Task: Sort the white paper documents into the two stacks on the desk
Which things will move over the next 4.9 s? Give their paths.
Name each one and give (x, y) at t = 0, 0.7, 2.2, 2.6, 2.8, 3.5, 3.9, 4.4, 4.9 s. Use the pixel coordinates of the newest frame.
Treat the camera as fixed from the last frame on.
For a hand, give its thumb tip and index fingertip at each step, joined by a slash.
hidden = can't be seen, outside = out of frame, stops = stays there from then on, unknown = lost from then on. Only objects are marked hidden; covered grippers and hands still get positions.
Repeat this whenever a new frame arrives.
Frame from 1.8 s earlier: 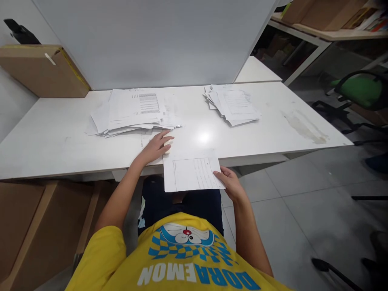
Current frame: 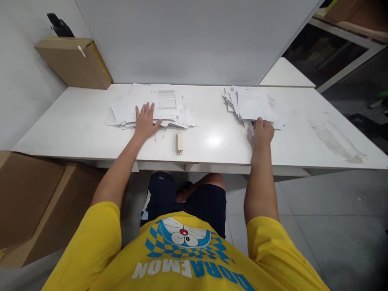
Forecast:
white document with shaded table: (155, 100) (160, 113) (170, 107) (180, 105) (196, 96) (253, 132) (247, 132) (241, 135) (239, 140)
left hand: (164, 120)/(158, 104) (161, 122)/(167, 121) (167, 126)/(176, 121) (161, 122)/(172, 117) (152, 114)/(154, 103) (215, 125)/(206, 108) (221, 135)/(213, 116) (216, 133)/(209, 129) (214, 148)/(203, 129)
right hand: (263, 117)/(254, 123) (262, 118)/(252, 127) (183, 123)/(181, 115) (194, 119)/(196, 113) (207, 117)/(209, 112) (259, 143)/(265, 138) (261, 143)/(263, 140) (257, 144)/(256, 145) (256, 150)/(262, 145)

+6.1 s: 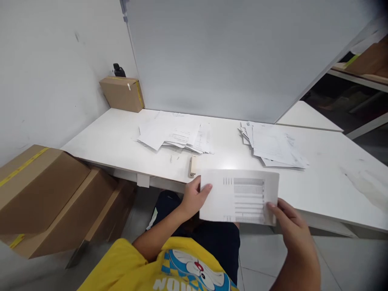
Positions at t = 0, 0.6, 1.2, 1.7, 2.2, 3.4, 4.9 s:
white document with shaded table: (238, 196) (218, 201) (220, 196) (278, 175) hidden (281, 143) (281, 143)
white document with sparse text: (167, 129) (167, 129) (167, 129) (167, 129) (167, 131) (199, 160) (279, 177)
left hand: (211, 183)/(211, 180) (189, 183)/(186, 170) (195, 182)/(200, 172) (189, 162)/(193, 152) (176, 144)/(179, 141) (190, 166)/(200, 164) (232, 172)/(219, 151)
right hand: (266, 203)/(264, 199) (245, 209)/(245, 202) (246, 206)/(243, 198) (293, 202)/(295, 204) unknown

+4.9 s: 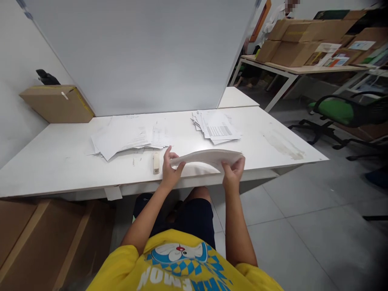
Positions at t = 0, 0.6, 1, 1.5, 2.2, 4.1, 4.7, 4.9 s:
white document with sparse text: (207, 158) (197, 157) (194, 165) (175, 193) (180, 180) hidden (219, 123) (219, 123)
white document with blank face: (127, 133) (127, 133) (127, 133) (127, 133) (127, 133) (125, 137) (129, 164) (140, 181)
left hand: (184, 163)/(171, 148) (178, 160)/(177, 156) (174, 172)/(169, 166) (148, 189)/(142, 181) (150, 173)/(164, 166) (119, 158)/(125, 148) (117, 185)/(124, 172) (131, 201)/(142, 191)
right hand: (224, 161)/(230, 156) (215, 160)/(217, 160) (211, 168)/(210, 165) (196, 194)/(193, 190) (199, 183)/(196, 176) unknown

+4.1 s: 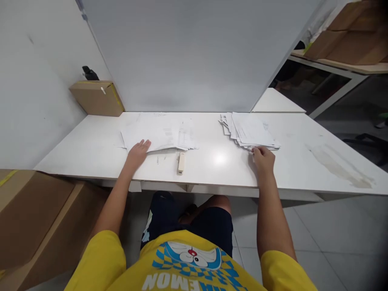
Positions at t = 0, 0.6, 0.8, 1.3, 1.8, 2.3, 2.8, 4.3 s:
white document with blank face: (152, 132) (156, 159) (166, 178) (191, 192) (221, 187) (227, 173) (233, 159) (216, 185)
left hand: (145, 151)/(151, 142) (144, 178)/(151, 167) (155, 196)/(167, 188) (181, 211)/(195, 206) (217, 170)/(208, 176) (215, 161)/(217, 157) (205, 159)/(199, 147) (181, 169)/(174, 155)

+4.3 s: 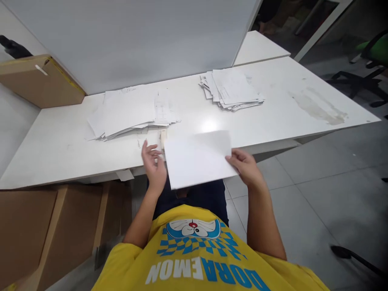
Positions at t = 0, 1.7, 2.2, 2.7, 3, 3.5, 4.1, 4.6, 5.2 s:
white document with blank face: (199, 158) hidden (230, 89) stops
white document with gray stripe: (129, 111) (129, 111) (129, 111) (121, 114) (93, 113) (85, 117) (144, 126) (206, 136) (202, 130)
left hand: (160, 152)/(148, 138) (164, 142)/(169, 136) (136, 134)/(134, 126) (117, 136)/(121, 133) (88, 134)/(91, 135) (83, 138)/(85, 139) (118, 144)/(120, 149) (183, 128)/(194, 129) (179, 134)/(164, 110)

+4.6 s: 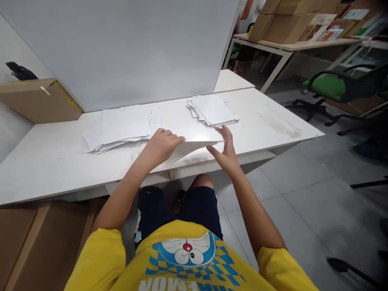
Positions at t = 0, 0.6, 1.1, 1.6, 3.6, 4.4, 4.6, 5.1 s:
white document with gray stripe: (193, 148) (191, 143) (183, 175) (183, 177) (220, 110) (215, 112) stops
left hand: (172, 140)/(182, 141) (169, 145)/(156, 125) (158, 154)/(162, 146) (160, 154)/(163, 148) (157, 157)/(159, 148) (130, 141)/(126, 135) (128, 139)/(127, 135) (119, 137)/(122, 144)
right hand: (207, 145)/(216, 128) (206, 143)/(205, 140) (200, 172)/(198, 170) (200, 173)/(199, 170) (224, 120)/(230, 114) (219, 121)/(224, 118) (219, 122)/(223, 117) (144, 131)/(151, 135)

